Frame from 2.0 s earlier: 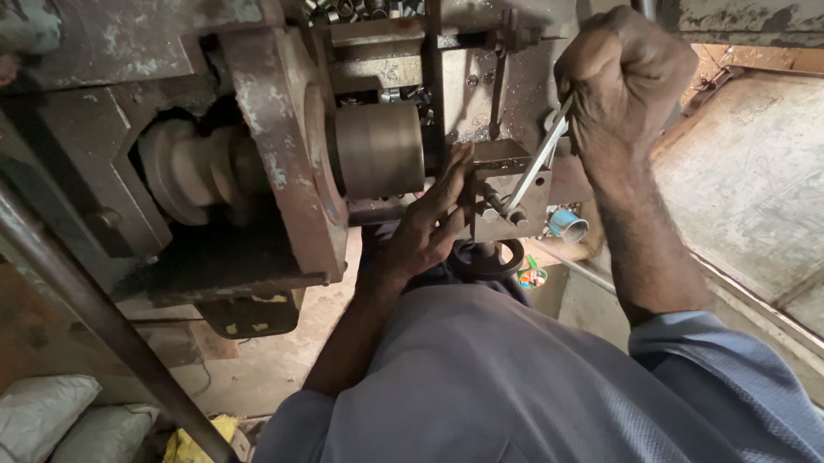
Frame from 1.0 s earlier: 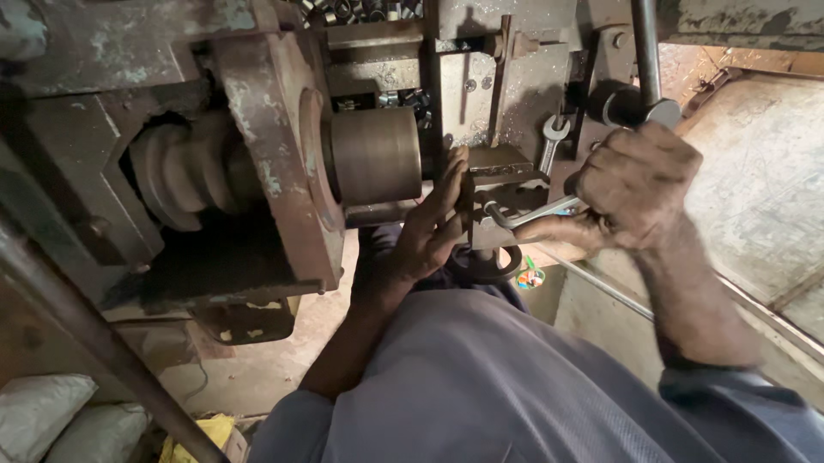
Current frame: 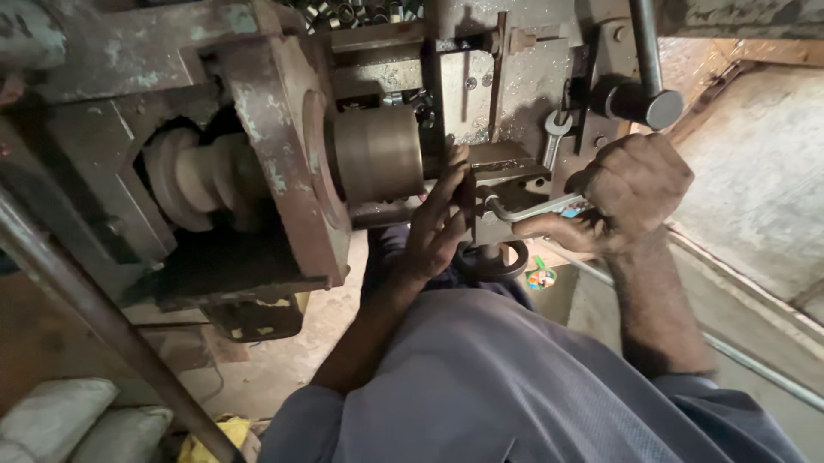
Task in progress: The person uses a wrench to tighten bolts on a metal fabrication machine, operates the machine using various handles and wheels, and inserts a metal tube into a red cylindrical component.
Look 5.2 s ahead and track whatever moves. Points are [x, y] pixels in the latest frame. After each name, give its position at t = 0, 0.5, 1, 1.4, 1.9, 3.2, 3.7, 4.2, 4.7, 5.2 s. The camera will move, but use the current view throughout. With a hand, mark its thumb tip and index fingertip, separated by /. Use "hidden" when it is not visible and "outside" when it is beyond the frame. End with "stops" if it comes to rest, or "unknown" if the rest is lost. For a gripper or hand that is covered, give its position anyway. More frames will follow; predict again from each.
L-shaped hex key: [554, 205] [558, 208] [569, 202] [584, 176] [560, 169] [545, 152] [537, 148] [567, 164] [554, 187] [557, 197]
socket-head screw: [491, 201] [499, 203] [500, 203] [498, 195] [498, 195] [499, 189] stops
left hand: [466, 212]/[463, 163] [470, 212]/[475, 158] [464, 214]/[476, 158] [465, 211]/[473, 155] [466, 206]/[475, 155] [479, 206]/[475, 148] [479, 206]/[477, 153] [477, 204]/[478, 149] [473, 207]/[473, 145] [476, 201]/[477, 141]
right hand: [517, 232]/[603, 205] [522, 223]/[587, 188] [773, 213]/[668, 162] [791, 202]/[674, 155] [757, 117]/[621, 136] [675, 59]/[586, 95] [628, 47]/[553, 76] [668, 118]/[573, 122] [544, 201]/[555, 180] [531, 217]/[564, 185]

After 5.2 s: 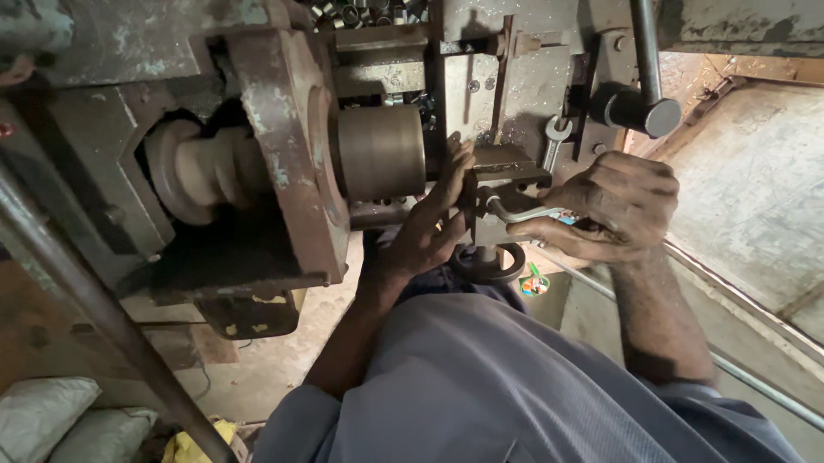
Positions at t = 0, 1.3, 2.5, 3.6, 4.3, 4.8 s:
L-shaped hex key: [545, 212] [544, 208] [490, 62] hidden outside hidden
socket-head screw: [492, 202] [491, 199] hidden hidden hidden [535, 34]
left hand: [465, 214]/[466, 156] [460, 213]/[468, 156] [484, 142]/[466, 101] [308, 346]/[301, 335] [438, 167]/[418, 127] [480, 42]/[468, 25]
right hand: [518, 232]/[551, 201] [516, 231]/[555, 196] [515, 69]/[545, 68] unknown

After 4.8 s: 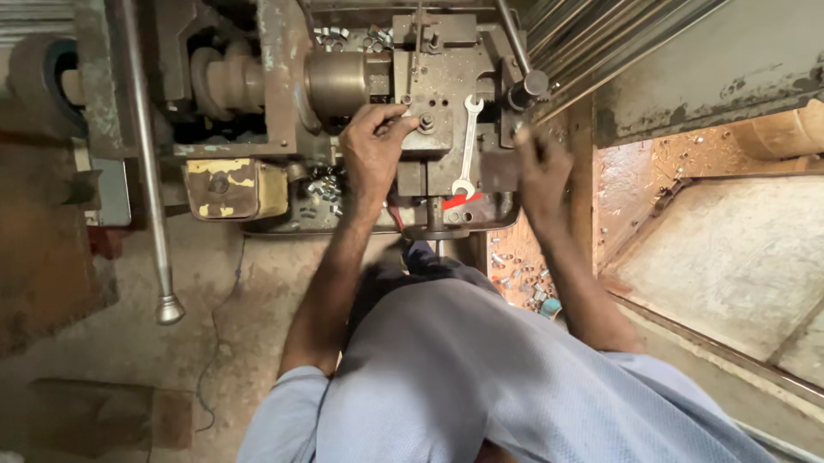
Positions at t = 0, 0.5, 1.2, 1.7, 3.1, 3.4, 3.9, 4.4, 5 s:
silver open-end wrench: [469, 145] [469, 145] [508, 145] [442, 164] [403, 161] [392, 198] [440, 151] [438, 150] [422, 164]
left hand: [415, 121]/[405, 109] [428, 122]/[427, 117] [422, 136]/[422, 106] [426, 152]/[434, 97] [431, 145]/[432, 107] [424, 151]/[427, 104] stops
right hand: [522, 133]/[519, 135] [503, 177]/[501, 165] [516, 172]/[519, 167] [462, 188]/[449, 190] [380, 175]/[375, 198] [409, 215]/[410, 239] [464, 161]/[467, 196] [463, 163]/[466, 199] [418, 217]/[428, 205]

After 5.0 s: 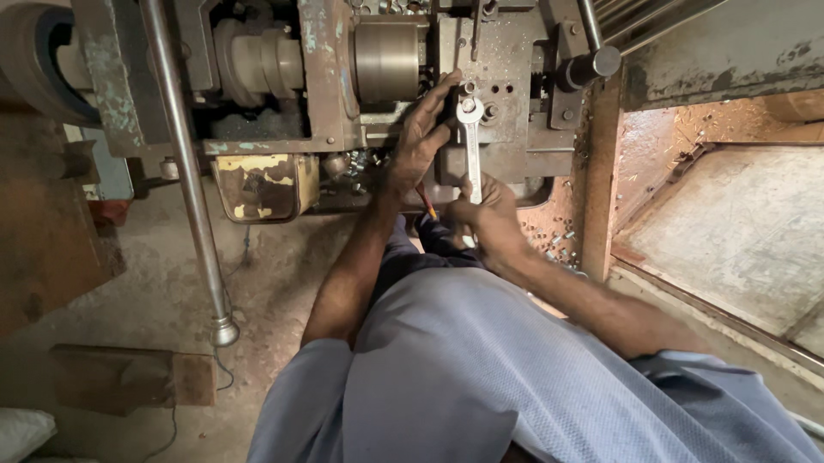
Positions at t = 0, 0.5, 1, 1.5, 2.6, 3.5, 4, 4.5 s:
silver open-end wrench: [472, 167] [458, 167] [515, 208] [521, 200] hidden hidden hidden hidden
long steel lever with knob end: [187, 165] [187, 165] [187, 165] [187, 165] [199, 119] [155, 123] [126, 207] [122, 236]
steel feed lever with round hub: [590, 23] [590, 23] [590, 23] [590, 23] [590, 23] [590, 23] outside [680, 49]
lathe carriage with tool post: [492, 102] [492, 102] [492, 102] [492, 102] [492, 102] [492, 102] [478, 132] [486, 133]
hex-head bolt: [469, 105] [465, 110] [442, 113] stops
left hand: [449, 133]/[456, 75] [444, 138]/[454, 79] [449, 125]/[451, 72] [431, 109]/[421, 76] [216, 252]/[179, 253] [201, 246]/[205, 241] [199, 277]/[197, 278] [196, 280]/[195, 273]
right hand: [447, 212]/[460, 200] [424, 205]/[439, 197] [497, 219]/[493, 232] [516, 197]/[512, 194] [571, 168]/[571, 162] [650, 39]/[659, 18] outside [727, 22]/outside

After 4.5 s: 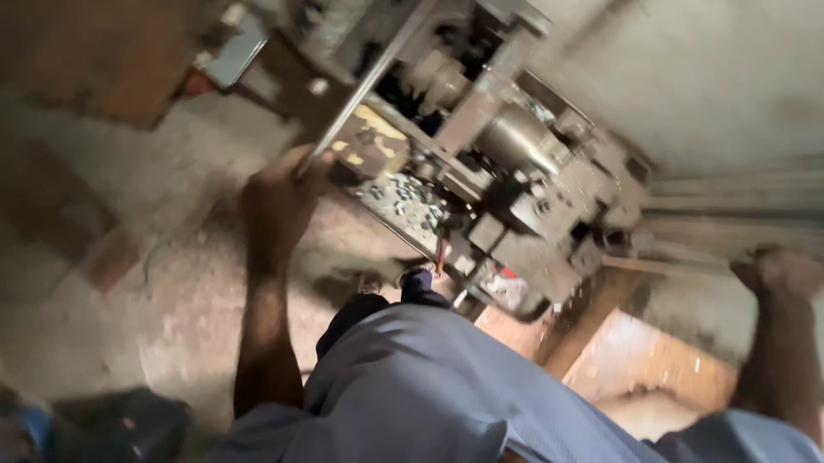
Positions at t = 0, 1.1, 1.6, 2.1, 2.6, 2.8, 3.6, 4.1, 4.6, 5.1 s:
long steel lever with knob end: [367, 84] [344, 104] [370, 92] [368, 103] [317, 72] [309, 62] [283, 37] [289, 44] stops
steel feed lever with round hub: [702, 255] [593, 304] [589, 305] [592, 320] [586, 333] stops
dark metal handwheel: [477, 278] [477, 278] [477, 278] [477, 278] [477, 278] [457, 294] [463, 285] [461, 294] [464, 297] [469, 292]
lathe carriage with tool post: [547, 221] [538, 182] [542, 192] [556, 214] [556, 214] [556, 214] [542, 202] [531, 215] [535, 217] [539, 212]
left hand: [330, 157]/[321, 153] [319, 170]/[305, 122] [292, 178]/[275, 144] [173, 166]/[207, 156] [81, 147]/[87, 116] [57, 139]/[57, 107] [54, 97]/[63, 91] [44, 88]/[65, 90] [42, 87]/[72, 99] [42, 85]/[80, 109]
right hand: [734, 259]/[765, 249] [591, 306]/[594, 319] [580, 317]/[571, 330] [576, 385]/[560, 372] [485, 354]/[480, 346] [434, 315]/[442, 305] [406, 269]/[400, 287] [436, 299]/[433, 293] [441, 303]/[443, 300] [464, 330]/[455, 333]

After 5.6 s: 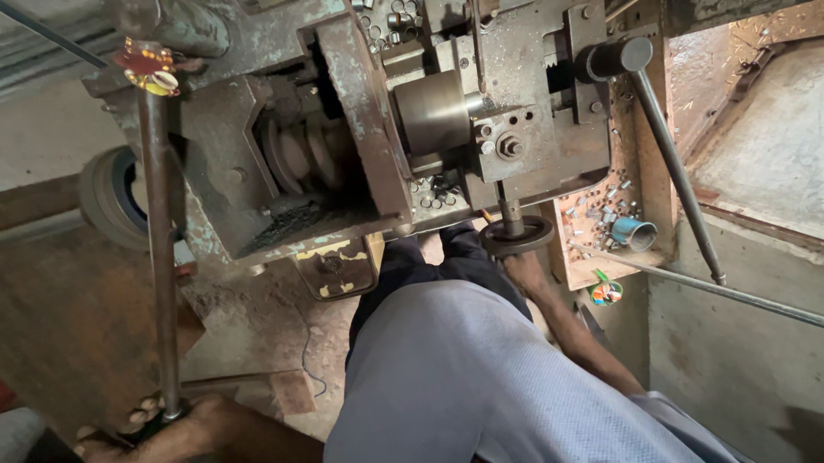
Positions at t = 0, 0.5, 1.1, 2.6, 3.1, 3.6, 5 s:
long steel lever with knob end: [162, 247] [162, 250] [148, 253] [150, 258] [147, 258] [150, 258] [161, 251]
lathe carriage with tool post: [511, 134] [502, 126] [494, 125] [502, 133] [501, 135] stops
left hand: [85, 444]/[107, 419] [109, 441]/[90, 426] [148, 427]/[120, 446] [143, 420]/[104, 437] [146, 424]/[104, 446] [140, 428]/[92, 454] [118, 433]/[83, 439]
right hand: [499, 248]/[491, 236] [503, 251]/[492, 262] [539, 232]/[513, 244] [555, 226]/[535, 230] [557, 226]/[539, 242] [518, 242]/[506, 247] [476, 256]/[480, 254]

